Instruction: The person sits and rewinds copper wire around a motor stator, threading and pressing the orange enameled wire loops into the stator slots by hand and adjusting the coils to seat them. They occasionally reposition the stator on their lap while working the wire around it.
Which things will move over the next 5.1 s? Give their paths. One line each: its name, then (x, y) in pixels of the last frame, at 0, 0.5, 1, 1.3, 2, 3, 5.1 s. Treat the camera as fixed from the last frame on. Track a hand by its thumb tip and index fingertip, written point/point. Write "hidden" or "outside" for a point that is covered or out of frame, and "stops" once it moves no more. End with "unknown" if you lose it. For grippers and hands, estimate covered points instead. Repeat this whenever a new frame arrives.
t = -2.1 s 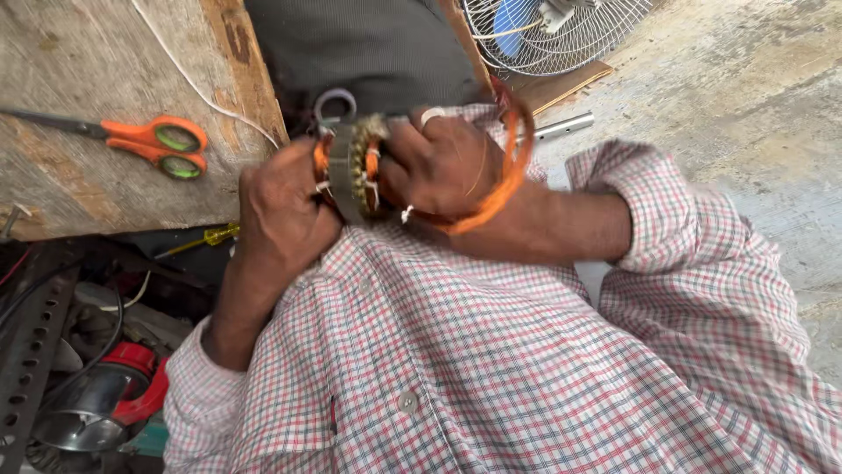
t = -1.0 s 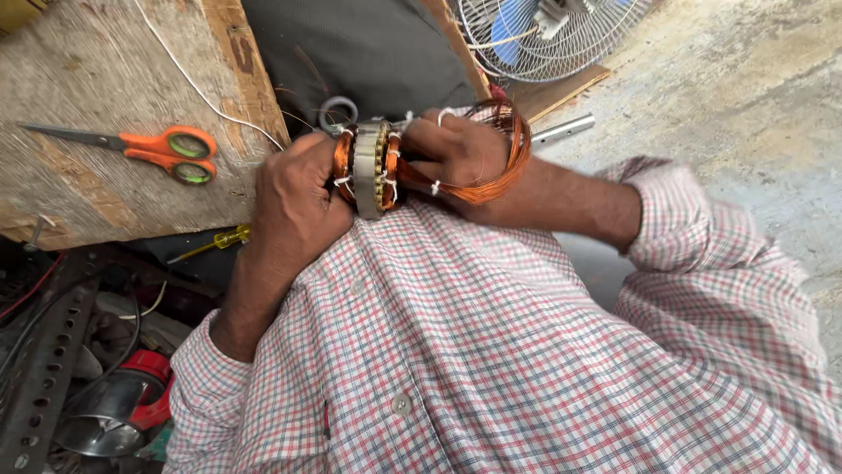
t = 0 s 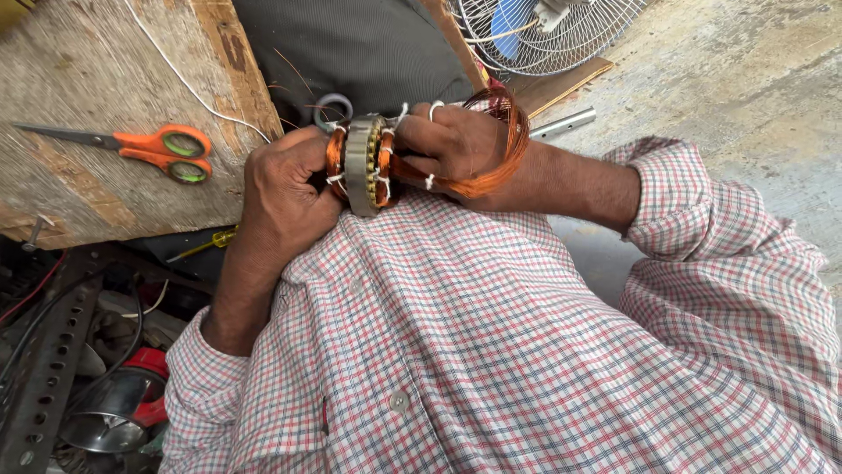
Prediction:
motor stator with copper coils: (362, 165) (367, 160) (348, 158) (343, 158) (342, 161) (350, 161) (402, 109)
left hand: (354, 170)/(348, 161) (353, 168)/(345, 157) (337, 164)/(321, 166) (339, 162)/(327, 160) (340, 169)/(336, 161) (335, 162)/(335, 157) unknown
right hand: (413, 183)/(391, 161) (421, 165)/(394, 150) (403, 178)/(384, 157) (391, 177)/(374, 157) (398, 179)/(372, 158) (409, 179)/(383, 156) (420, 103)/(405, 93)

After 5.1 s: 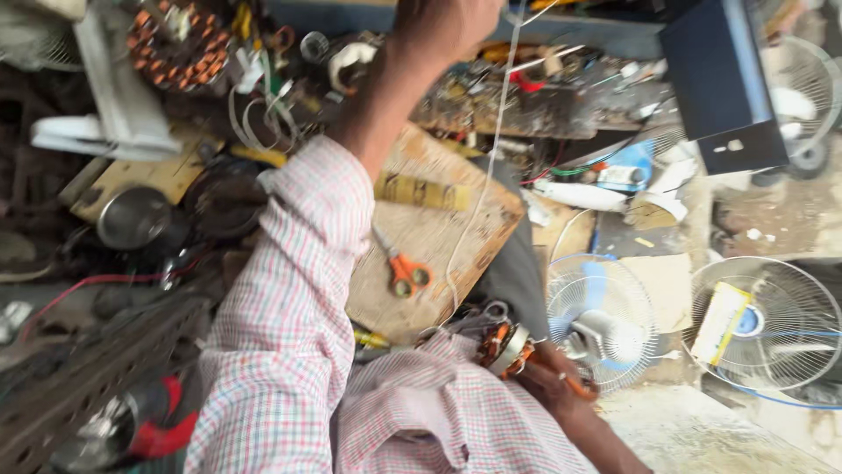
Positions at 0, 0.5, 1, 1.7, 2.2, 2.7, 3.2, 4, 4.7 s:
motor stator with copper coils: (507, 350) (520, 350) (512, 350) (529, 360) stops
small olive insulation paper piece: hidden hidden hidden hidden (569, 325) (566, 319) (575, 310) stops
right hand: (502, 357)/(493, 345) (500, 365)/(502, 345) (508, 371)/(511, 356) (526, 393)/(521, 366) (582, 335)/(582, 305) (564, 324)/(561, 298) (563, 321)/(565, 291) (572, 312)/(575, 304) (580, 323)/(582, 312)

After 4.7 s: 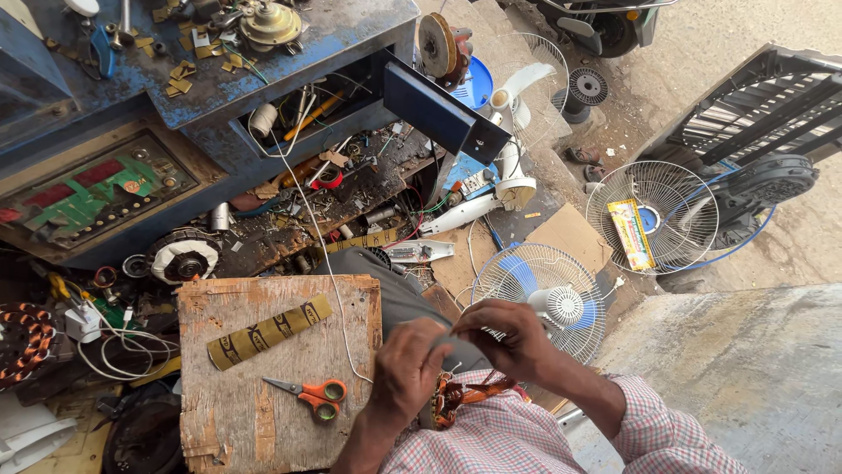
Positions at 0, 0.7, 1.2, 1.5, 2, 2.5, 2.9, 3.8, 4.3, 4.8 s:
small olive insulation paper piece: (453, 333) (506, 465) (459, 415) (450, 419) (454, 415) hidden hidden hidden hidden hidden
left hand: (450, 352)/(434, 326) (440, 441)/(428, 351) (437, 465)/(415, 355) outside/(425, 367) outside/(421, 362) (452, 466)/(419, 348) (456, 464)/(430, 350) (453, 446)/(429, 337) (392, 427)/(383, 387) (407, 420)/(399, 389)
right hand: (467, 335)/(459, 326) (521, 463)/(513, 463) (470, 427)/(461, 408) (464, 434)/(458, 413) (467, 433)/(461, 411) (498, 430)/(486, 435) (472, 423)/(461, 407) (456, 411)/(453, 400) (467, 433)/(458, 421) (454, 446)/(443, 420)

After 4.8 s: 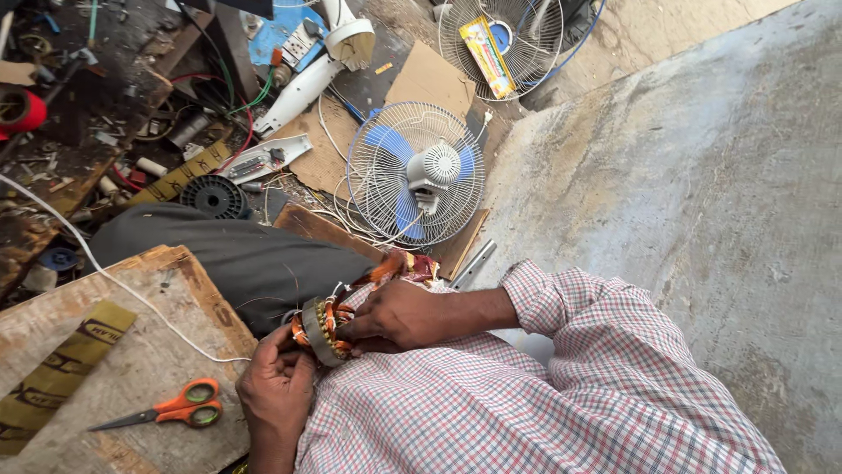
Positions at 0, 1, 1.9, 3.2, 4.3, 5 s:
motor stator with copper coils: (322, 332) (322, 366) (330, 387) (339, 389) (336, 381) (340, 380)
left hand: (310, 349)/(289, 325) (310, 393)/(305, 392) (321, 405)/(322, 394) (330, 402)/(323, 401) stops
right hand: (362, 355)/(344, 336) (365, 385)/(337, 363) (380, 381)/(345, 381) (402, 391)/(385, 379) (388, 386)/(364, 361) (387, 385)/(360, 364)

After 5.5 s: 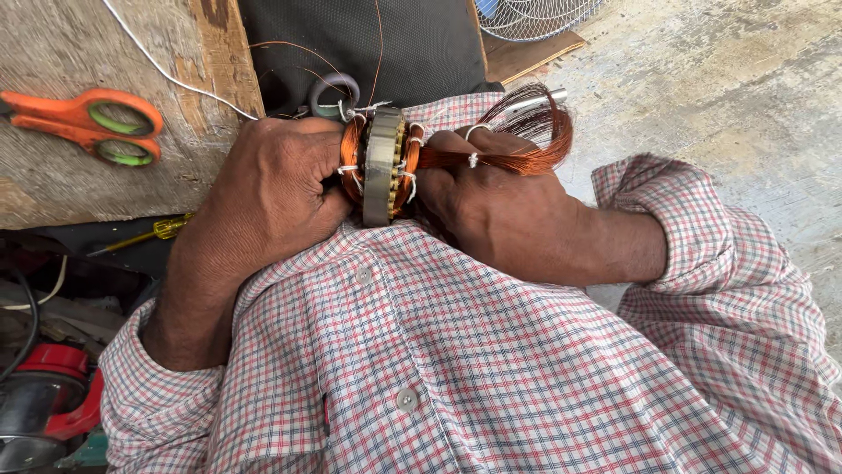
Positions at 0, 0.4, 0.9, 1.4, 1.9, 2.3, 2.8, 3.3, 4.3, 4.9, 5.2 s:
motor stator with copper coils: (382, 166) (378, 164) (375, 164) (366, 170) (360, 171) (357, 171) (357, 135) (358, 132) (334, 132) (356, 138) (359, 147)
left hand: (348, 180)/(342, 174) (349, 175)/(342, 172) (346, 177)/(341, 170) (337, 184)/(339, 173) (332, 184)/(333, 170) (332, 182)/(333, 170) (334, 155)/(355, 143) (339, 158)/(336, 154) (323, 127)/(330, 123) (341, 135)/(336, 127) (336, 134)/(337, 129)
right hand: (422, 212)/(430, 178) (419, 202)/(422, 171) (426, 212)/(405, 181) (413, 206)/(404, 171) (423, 213)/(390, 184) (416, 207)/(389, 183) (401, 192)/(399, 163) (401, 121)/(390, 78) (379, 165)/(408, 156) (434, 163)/(398, 151) (418, 170)/(391, 171)

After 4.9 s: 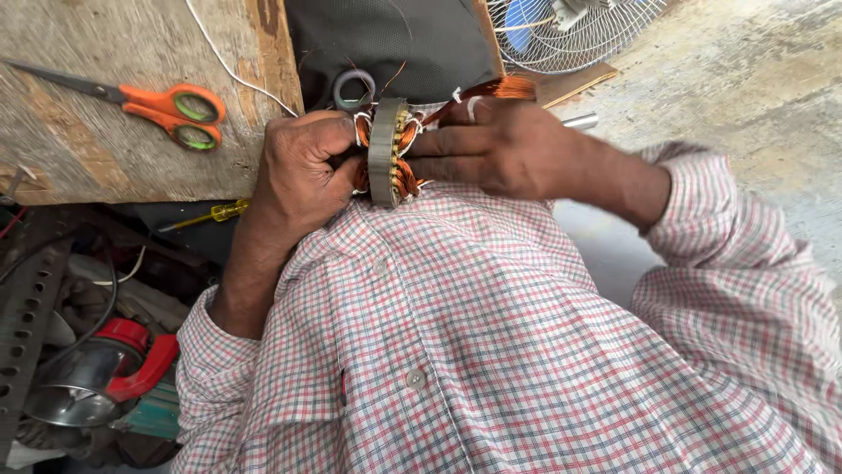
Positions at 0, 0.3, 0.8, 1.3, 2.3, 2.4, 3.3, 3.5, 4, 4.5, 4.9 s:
motor stator with copper coils: (385, 153) (388, 161) (381, 142) (365, 98) (370, 104) (368, 100) (372, 94) (364, 97) (384, 94) (395, 84) (400, 85)
left hand: (373, 150)/(368, 143) (369, 150)/(370, 145) (359, 126)/(360, 120) (369, 177)/(358, 153) (377, 140)/(356, 157) (381, 141)/(357, 153) (378, 149)/(368, 140) (361, 171)/(310, 94) (380, 158)/(352, 90) (370, 129)/(355, 65) (351, 95)/(367, 64)
right hand: (454, 177)/(421, 164) (441, 184)/(415, 183) (434, 176)/(408, 159) (416, 159)/(379, 134) (415, 141)/(399, 127) (406, 138)/(399, 121) (407, 137)/(387, 122) (415, 137)/(402, 115) (424, 106)/(429, 72) (426, 98)/(437, 61) (434, 102)/(433, 58)

